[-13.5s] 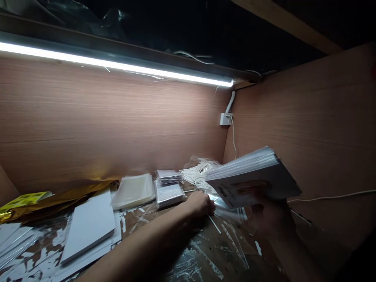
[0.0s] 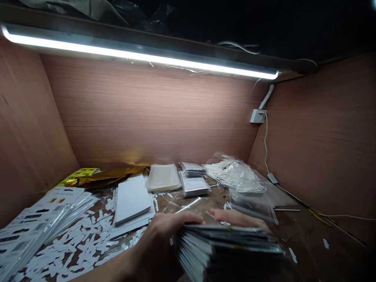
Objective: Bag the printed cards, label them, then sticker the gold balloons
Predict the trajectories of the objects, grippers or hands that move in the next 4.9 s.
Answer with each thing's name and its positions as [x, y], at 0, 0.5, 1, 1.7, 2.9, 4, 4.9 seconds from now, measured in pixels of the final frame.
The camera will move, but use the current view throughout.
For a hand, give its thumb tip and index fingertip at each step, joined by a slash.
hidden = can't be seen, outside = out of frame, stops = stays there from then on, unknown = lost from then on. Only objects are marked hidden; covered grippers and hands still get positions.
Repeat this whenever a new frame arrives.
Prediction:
stack of printed cards: [226, 251] [183, 205] [185, 226] [196, 218] [177, 207] [173, 196] [176, 198]
clear plastic bag: [203, 223] [183, 210] [183, 228] [192, 218] [172, 197] [171, 197] [174, 201]
left hand: [198, 252]/[207, 231] [195, 226]/[188, 205] [184, 228]/[193, 210] [182, 221]/[188, 191] [140, 172]/[184, 180] [152, 174]/[184, 179] [154, 178]/[183, 182]
right hand: [237, 242]/[220, 217] [199, 210]/[179, 183] [217, 240]/[196, 236] [227, 235]/[213, 223] [207, 249]/[190, 234] [194, 221]/[186, 215] [198, 228]/[188, 225]

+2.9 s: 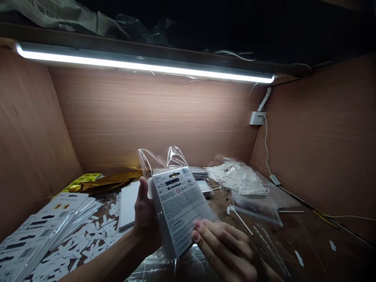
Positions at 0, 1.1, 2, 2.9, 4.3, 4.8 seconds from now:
stack of printed cards: [181, 210] [177, 199] [180, 201] [179, 199] [182, 197] [183, 196]
clear plastic bag: [176, 200] [175, 200] [178, 204] [178, 201] [182, 207] [185, 212]
left hand: [145, 176]/[187, 183] [156, 178]/[187, 182] [157, 181]/[186, 185] [166, 189]/[192, 189] [179, 209]/[197, 206] [178, 199]/[196, 201]
right hand: [212, 251]/[195, 236] [198, 223]/[190, 217] [203, 230]/[193, 227] [194, 221]/[194, 210] [206, 231]/[192, 226] [205, 223]/[193, 217]

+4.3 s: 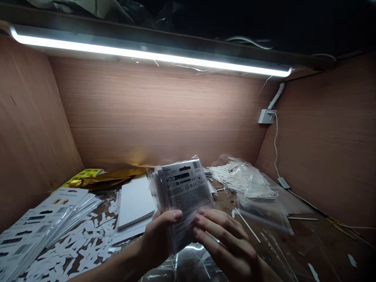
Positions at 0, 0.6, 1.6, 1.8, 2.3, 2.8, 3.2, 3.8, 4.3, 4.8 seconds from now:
stack of printed cards: [186, 201] [186, 199] [183, 195] [183, 195] [185, 196] [184, 198] [185, 198] [208, 221] [227, 228] [229, 235]
clear plastic bag: [186, 211] [188, 218] [194, 219] [193, 219] [194, 223] [192, 226] [192, 226] [210, 243] [226, 252] [229, 260]
left hand: [181, 215]/[202, 211] [180, 203]/[201, 206] [175, 195]/[184, 199] [176, 194]/[185, 197] [175, 190]/[184, 201] [180, 194]/[193, 197] [184, 193]/[199, 196] [199, 258]/[197, 259] [212, 279]/outside outside
right hand: [212, 241]/[196, 234] [211, 232]/[198, 224] [216, 205]/[217, 194] [217, 204]/[216, 192] [208, 214]/[212, 194] [198, 219]/[202, 197] [201, 220]/[198, 206] [223, 241]/[214, 252] [227, 248]/[224, 256] outside

